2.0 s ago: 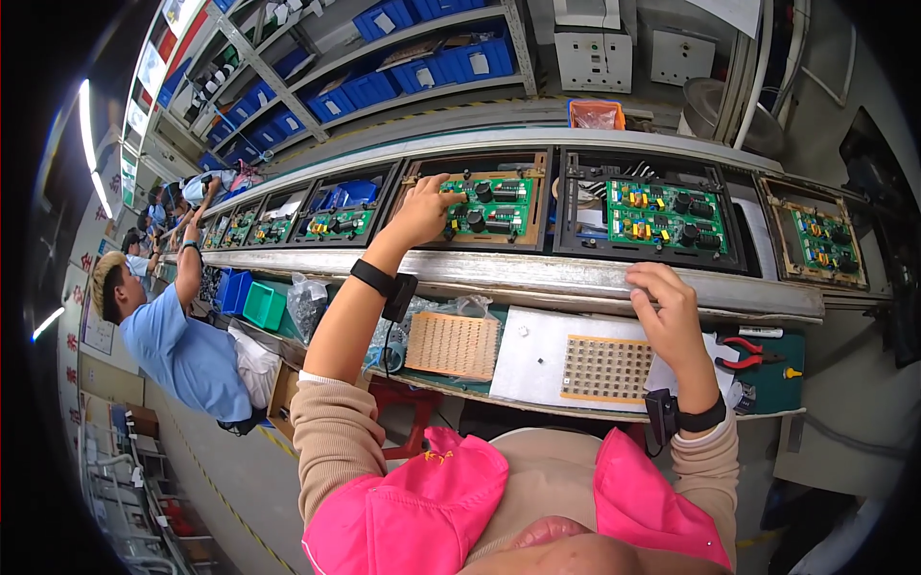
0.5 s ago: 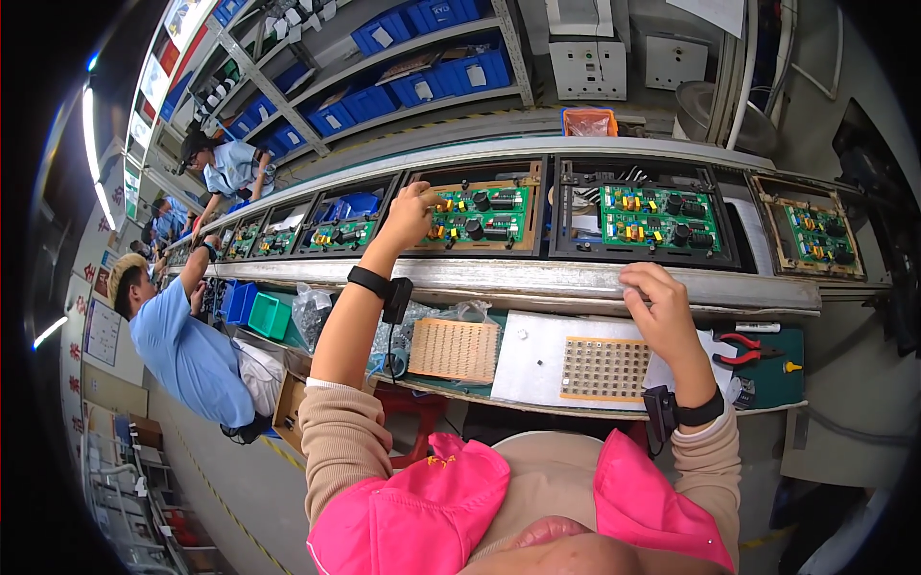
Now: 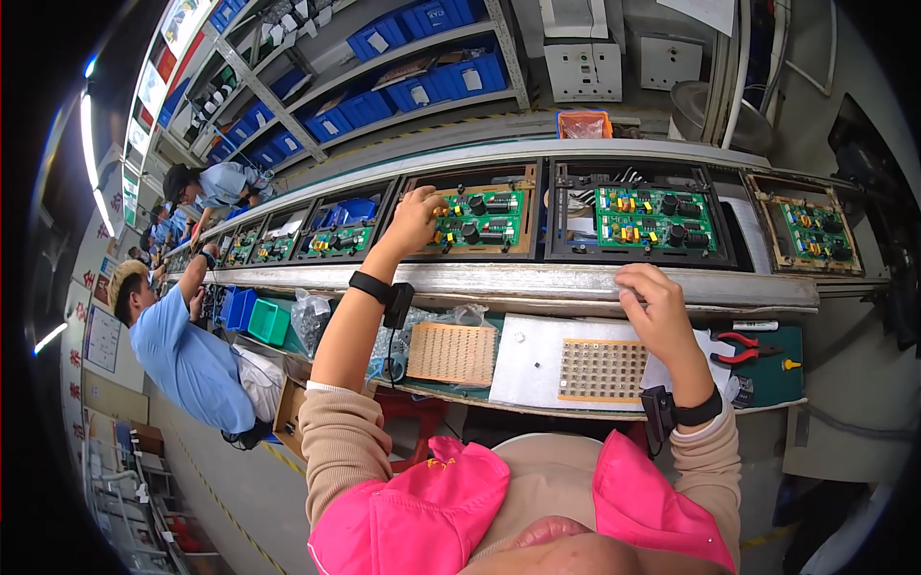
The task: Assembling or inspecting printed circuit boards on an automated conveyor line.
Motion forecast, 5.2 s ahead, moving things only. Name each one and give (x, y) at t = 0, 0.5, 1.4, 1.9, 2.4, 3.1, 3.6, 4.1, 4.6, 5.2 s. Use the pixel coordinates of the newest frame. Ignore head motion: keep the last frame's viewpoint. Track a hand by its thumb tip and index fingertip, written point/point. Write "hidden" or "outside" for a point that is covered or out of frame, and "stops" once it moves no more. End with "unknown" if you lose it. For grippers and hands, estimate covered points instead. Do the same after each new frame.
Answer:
small tan pallet with green circuit boards: (809, 229) (809, 229) (809, 229) (809, 229) (809, 229) (809, 229) (809, 229) (816, 233) (833, 233) (850, 236)
left hand: (433, 217)/(449, 204) (454, 216)/(472, 198) (470, 232)/(491, 217) (478, 217)/(494, 200) (477, 220)/(492, 212) (444, 230)/(452, 226) (391, 239)/(386, 240) (378, 237)/(377, 227) (375, 244)/(376, 230) (376, 244)/(378, 231)

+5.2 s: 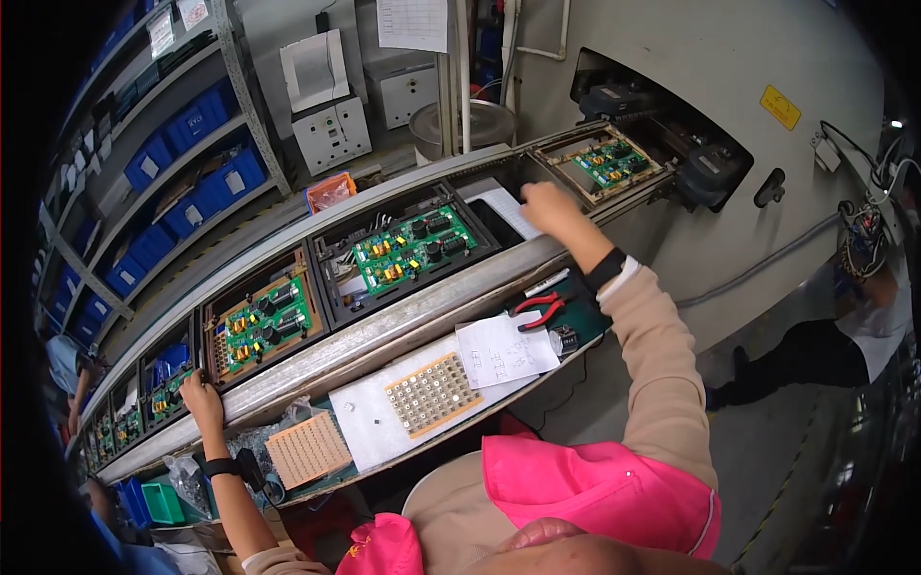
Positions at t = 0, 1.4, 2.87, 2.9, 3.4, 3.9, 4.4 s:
black pallet with two green circuit boards: (403, 250) (446, 230) (457, 226) stops
brown black-rimmed pallet with two green circuit boards: (262, 321) (302, 298) stops
left hand: (202, 387)/(198, 373) (244, 356)/(237, 341) stops
right hand: (528, 208)/(528, 203) (385, 295)/(408, 275) (397, 286)/(407, 268) stops

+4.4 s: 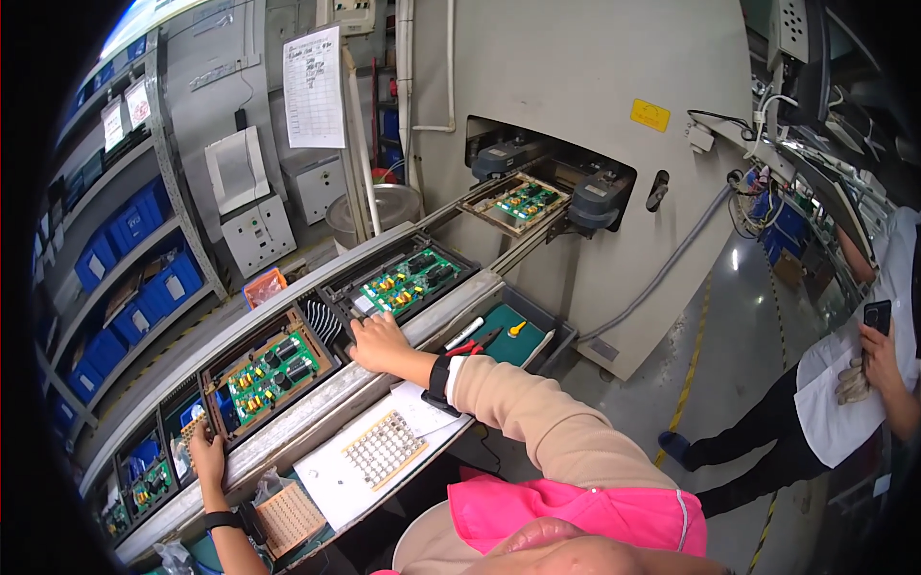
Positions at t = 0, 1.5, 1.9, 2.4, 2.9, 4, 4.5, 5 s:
black pallet with two green circuit boards: (403, 283) (418, 278) (417, 275) (416, 276) (415, 278) (425, 270) (450, 254) (467, 243)
brown black-rimmed pallet with two green circuit boards: (268, 375) (285, 367) stops
black pallet with one green circuit board: (147, 474) (147, 474) (149, 473) (167, 458) (180, 448) (184, 442) (187, 439) hidden
left hand: (217, 438)/(210, 424) (232, 431)/(223, 420) (197, 461)/(188, 454) (216, 443)/(216, 447) (233, 424)/(232, 435) stops
right hand: (356, 348)/(362, 329) (374, 334)/(370, 315) (385, 323)/(382, 304) (386, 325)/(382, 304) (389, 325)/(383, 305) (398, 318)/(392, 305) (424, 295)/(421, 289) (444, 280)/(442, 273)

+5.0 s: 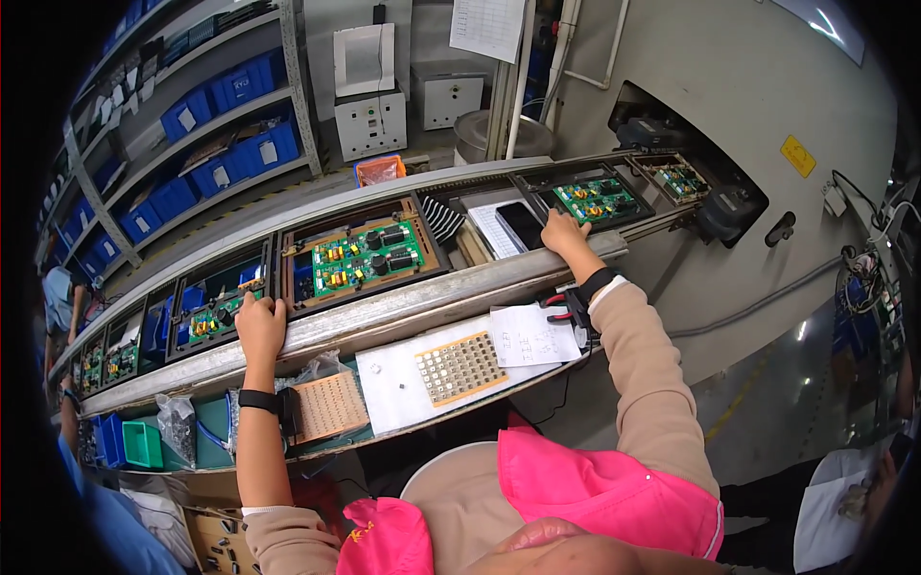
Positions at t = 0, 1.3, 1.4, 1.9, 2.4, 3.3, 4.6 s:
black pallet with two green circuit boards: (587, 198) (604, 195) (604, 192) (613, 194) (614, 191) (625, 191) (630, 191)
brown black-rimmed pallet with two green circuit boards: (360, 256) (360, 256) (360, 256) (360, 256) (360, 256) (360, 256) (391, 246)
black pallet with one green circuit board: hidden (220, 304) (220, 302) (221, 305) (220, 302) (220, 306) (246, 291)
right hand: (552, 226)/(552, 218) (571, 220)/(572, 212) (573, 219)/(573, 211) (578, 217)/(580, 210) (585, 213)/(587, 205) (598, 215)/(600, 208) (595, 210)/(600, 199)

